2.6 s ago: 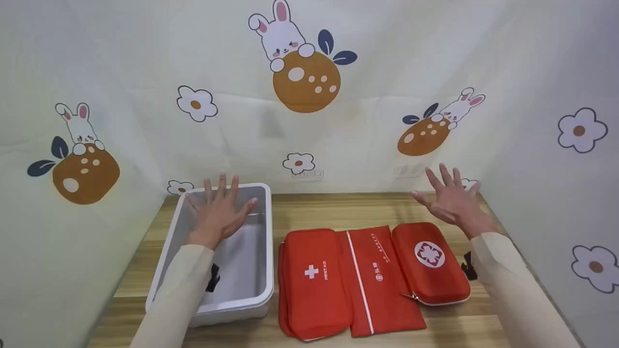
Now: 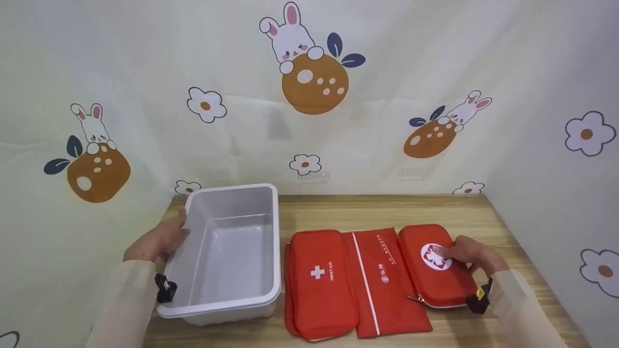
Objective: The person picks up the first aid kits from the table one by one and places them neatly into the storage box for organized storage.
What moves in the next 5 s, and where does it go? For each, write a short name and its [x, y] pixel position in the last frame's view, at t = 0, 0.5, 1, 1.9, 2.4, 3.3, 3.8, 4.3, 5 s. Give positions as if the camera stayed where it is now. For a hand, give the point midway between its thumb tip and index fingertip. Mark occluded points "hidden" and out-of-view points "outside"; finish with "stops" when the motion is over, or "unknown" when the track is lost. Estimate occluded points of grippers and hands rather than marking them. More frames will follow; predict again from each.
red hard case with round white emblem: [436, 264] [437, 261] [439, 251] [414, 234] [393, 233] [342, 230] [317, 228] [288, 216] [260, 223]
right hand: [437, 258] [438, 251] [448, 238] [424, 223] [399, 220] [357, 218] [331, 215] [309, 203] [279, 209]

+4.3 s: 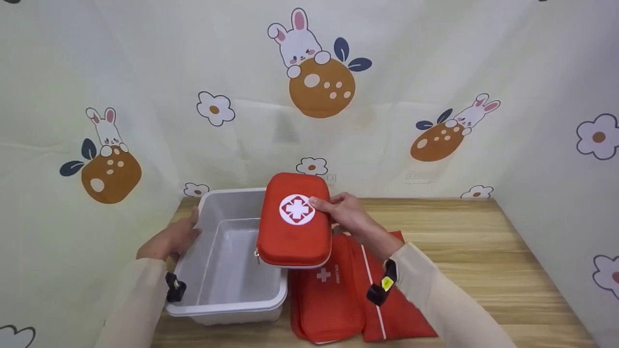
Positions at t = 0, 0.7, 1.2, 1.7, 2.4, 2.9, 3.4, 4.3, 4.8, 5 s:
red hard case with round white emblem: [295, 218] [267, 225] [250, 230] [237, 237] [231, 258] [230, 265] [235, 267] [243, 271] stops
right hand: [315, 205] [286, 211] [265, 219] [252, 221] [246, 235] [239, 245] unknown

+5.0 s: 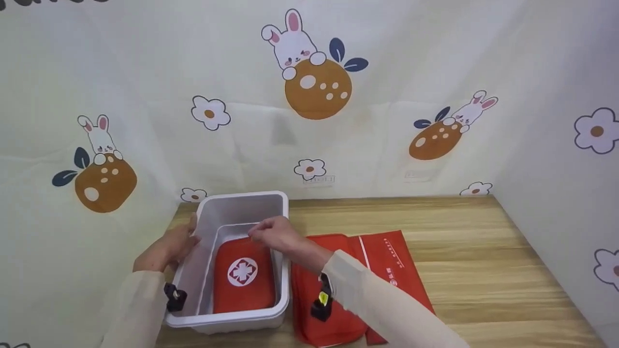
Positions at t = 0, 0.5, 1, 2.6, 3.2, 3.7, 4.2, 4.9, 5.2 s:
right hand: [247, 239] [270, 236] [291, 239] [356, 257] [376, 260] [392, 258] [396, 268] [391, 269] [396, 267]

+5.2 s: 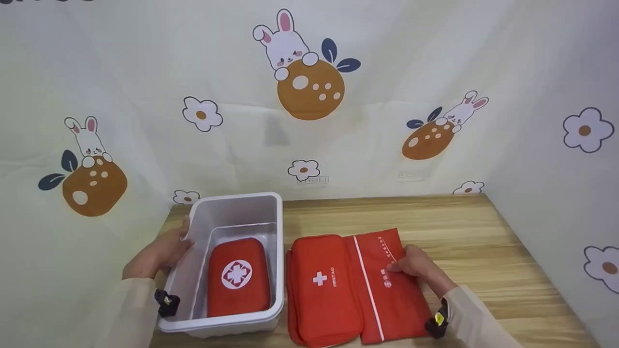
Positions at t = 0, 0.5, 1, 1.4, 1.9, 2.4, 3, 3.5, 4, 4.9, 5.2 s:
flat red pouch with white stripe: [388, 285] [388, 284] [388, 282] [387, 281] [388, 279] [388, 272] [381, 262] [366, 259] [339, 253] [298, 249] [284, 247]
right hand: [391, 267] [394, 264] [392, 258] [390, 254] [385, 252] [387, 244] [382, 234] [369, 232] [348, 228] [311, 221] [300, 218]

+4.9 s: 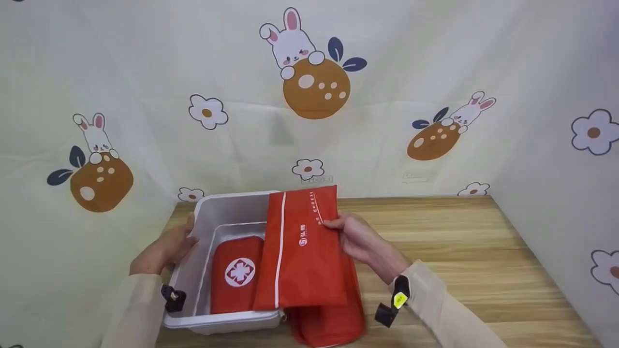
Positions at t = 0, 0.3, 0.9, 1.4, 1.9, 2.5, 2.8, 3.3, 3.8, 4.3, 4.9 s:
flat red pouch with white stripe: [302, 247] [287, 245] [266, 240] [247, 247] [240, 253] [234, 259] [230, 261] [232, 263] [238, 267] stops
right hand: [315, 220] [304, 216] [283, 213] [259, 224] [250, 229] [239, 241] [237, 244] [238, 250] [247, 244] [252, 236] [280, 240]

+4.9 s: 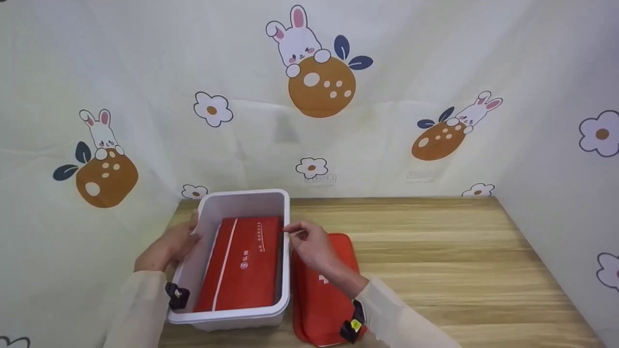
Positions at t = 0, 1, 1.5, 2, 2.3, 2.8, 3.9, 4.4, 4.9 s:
red zip bag with white first aid cross: [328, 286] [328, 286] [328, 286] [330, 287] [329, 286] [328, 286] [332, 282] [335, 276] [338, 268]
right hand: [284, 238] [334, 256] [338, 261] [343, 267] [341, 270] [335, 273] [342, 263] [344, 254] [348, 244]

